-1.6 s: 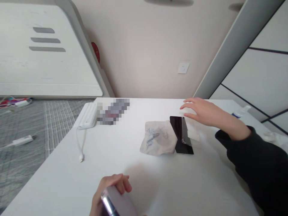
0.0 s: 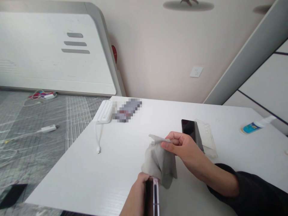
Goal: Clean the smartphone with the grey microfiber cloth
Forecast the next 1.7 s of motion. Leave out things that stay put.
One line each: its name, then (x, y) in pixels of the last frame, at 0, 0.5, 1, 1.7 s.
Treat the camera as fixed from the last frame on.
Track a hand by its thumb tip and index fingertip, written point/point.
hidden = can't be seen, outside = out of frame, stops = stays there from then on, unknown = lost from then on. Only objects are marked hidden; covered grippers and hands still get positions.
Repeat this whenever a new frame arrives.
grey microfiber cloth: (161, 161) (154, 159) (153, 161) (154, 162)
lilac folding smartphone: (153, 197) (160, 203) stops
left hand: (156, 195)/(156, 178) outside/(164, 195) outside/(167, 194) (164, 193)/(162, 192)
right hand: (159, 143)/(165, 148) (153, 166)/(162, 161) (157, 165)/(161, 165) (159, 168)/(163, 170)

